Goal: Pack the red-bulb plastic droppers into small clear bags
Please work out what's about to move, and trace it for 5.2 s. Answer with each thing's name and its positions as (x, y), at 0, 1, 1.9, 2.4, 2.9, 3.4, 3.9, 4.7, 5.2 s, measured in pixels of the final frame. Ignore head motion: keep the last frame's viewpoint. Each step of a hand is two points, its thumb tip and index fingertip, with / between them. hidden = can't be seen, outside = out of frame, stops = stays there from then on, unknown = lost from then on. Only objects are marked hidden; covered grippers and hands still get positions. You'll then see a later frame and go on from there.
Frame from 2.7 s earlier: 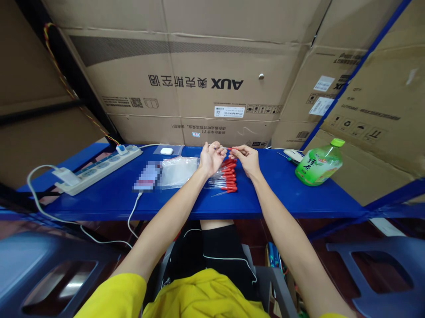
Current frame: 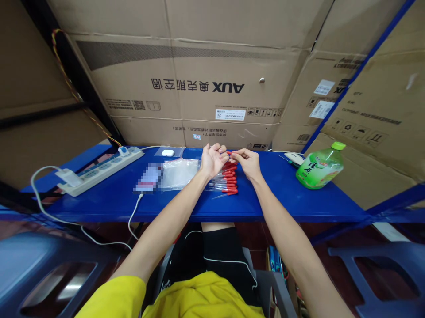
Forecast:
red-bulb plastic dropper: (230, 153) (227, 152) (225, 165) (223, 162) hidden hidden hidden hidden hidden
red-bulb plastic dropper: hidden hidden hidden hidden (218, 163) (218, 161) (220, 162) (233, 153) (233, 152)
left hand: (210, 142)/(214, 150) (208, 143)/(212, 149) (207, 148)/(210, 148) (210, 160)/(214, 157) (214, 161)/(215, 162) (217, 159)/(218, 157) (219, 163)/(222, 160) (228, 153)/(230, 157) (230, 152)/(233, 156)
right hand: (232, 155)/(233, 155) (233, 153)/(231, 152) (231, 160)/(232, 162) (243, 155)/(238, 154) (237, 162)/(234, 162) (237, 163)/(236, 160) (239, 164)/(236, 161) (235, 153)/(240, 152) (233, 154)/(234, 153)

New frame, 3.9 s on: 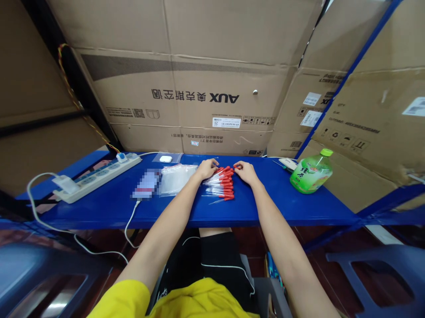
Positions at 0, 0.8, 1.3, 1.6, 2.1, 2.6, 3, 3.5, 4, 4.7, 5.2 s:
red-bulb plastic dropper: (217, 168) (229, 159) (229, 158) (229, 159) (229, 159) (228, 158) (227, 159) stops
left hand: (217, 168)/(219, 165) (224, 159)/(227, 163) (227, 158)/(229, 162) (227, 160)/(230, 163) (228, 161)/(230, 163) (226, 158)/(229, 163) (227, 161)/(229, 165) (222, 156)/(223, 160) (206, 144)/(215, 154) (203, 147)/(212, 158) (204, 146)/(212, 158)
right hand: (236, 170)/(233, 167) (231, 159)/(236, 158) (230, 161)/(230, 159) stops

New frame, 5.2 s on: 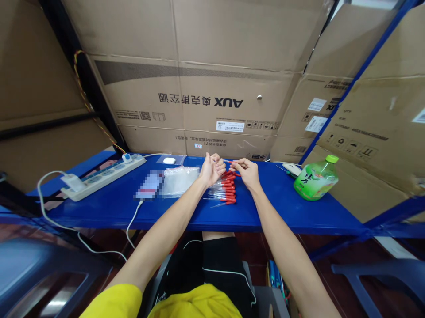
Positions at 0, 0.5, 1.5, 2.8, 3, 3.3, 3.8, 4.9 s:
red-bulb plastic dropper: (227, 162) (227, 160) (227, 163) (227, 163) (227, 162) (227, 161) (223, 174) (222, 174)
left hand: (207, 149)/(215, 161) (207, 150)/(216, 159) (211, 153)/(212, 161) (212, 153)/(214, 161) (211, 153)/(214, 161) (212, 153)/(214, 161) (210, 161)/(213, 160) (216, 163)/(216, 162)
right hand: (232, 163)/(234, 164) (232, 164)/(233, 161) (230, 165)/(232, 165) (230, 165)/(231, 165) (229, 165)/(230, 164) (229, 165)/(230, 164) (231, 168)/(231, 171) (238, 174)/(236, 170)

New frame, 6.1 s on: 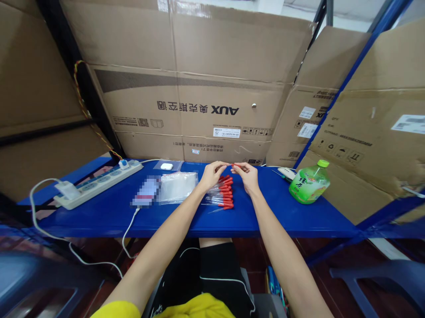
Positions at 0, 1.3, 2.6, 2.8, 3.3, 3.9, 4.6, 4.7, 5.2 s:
red-bulb plastic dropper: (232, 164) (230, 167) (227, 166) stops
left hand: (227, 167)/(230, 166) (227, 169)/(229, 167) (207, 157)/(211, 164) (205, 157)/(207, 165) (208, 157)/(208, 165) stops

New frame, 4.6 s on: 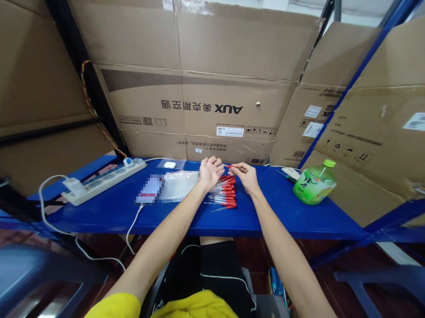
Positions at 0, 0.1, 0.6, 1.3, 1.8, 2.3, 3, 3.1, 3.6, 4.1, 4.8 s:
small clear plastic bag: (181, 185) (181, 185) (181, 185) (181, 185) (181, 185) (181, 185) (181, 185) (181, 185) (181, 185) (186, 179) (207, 183)
left hand: (210, 156)/(211, 163) (210, 156)/(211, 164) (212, 156)/(213, 164) (213, 157)/(214, 165) (207, 157)/(212, 161) (229, 170)/(231, 161) (222, 165)/(225, 161) (221, 166)/(223, 165) (196, 187)/(193, 177) (191, 188)/(188, 184) (204, 196)/(209, 196)
right hand: (231, 169)/(232, 167) (231, 169)/(232, 168) (231, 168)/(232, 168) (229, 169)/(231, 169) (233, 168)/(231, 169) (235, 166)/(228, 166) (236, 166)/(230, 162) (236, 166)/(230, 162) (236, 167)/(234, 160) (234, 168)/(234, 161) (227, 184)/(224, 183)

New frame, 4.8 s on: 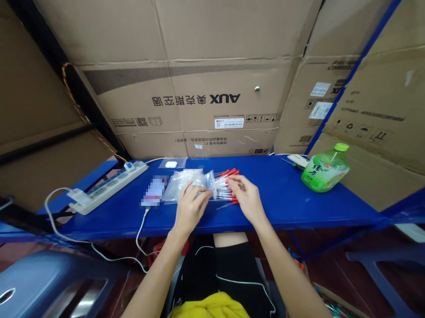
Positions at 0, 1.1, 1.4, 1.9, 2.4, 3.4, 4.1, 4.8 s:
small clear plastic bag: (208, 184) (210, 192) (208, 194) (205, 193) (200, 193) (201, 194) (214, 195) (199, 210)
left hand: (207, 196)/(213, 195) (212, 201)/(212, 207) (212, 203)/(212, 209) (211, 203)/(210, 206) (211, 202)/(212, 205) (212, 205)/(213, 210) (209, 211)/(206, 218) (197, 194)/(201, 192)
right hand: (229, 182)/(227, 180) (212, 206)/(215, 209) (212, 207)/(216, 210) (213, 204)/(210, 202) (215, 205)/(212, 206) (217, 205)/(217, 209) (234, 199)/(226, 196) (219, 208)/(208, 200)

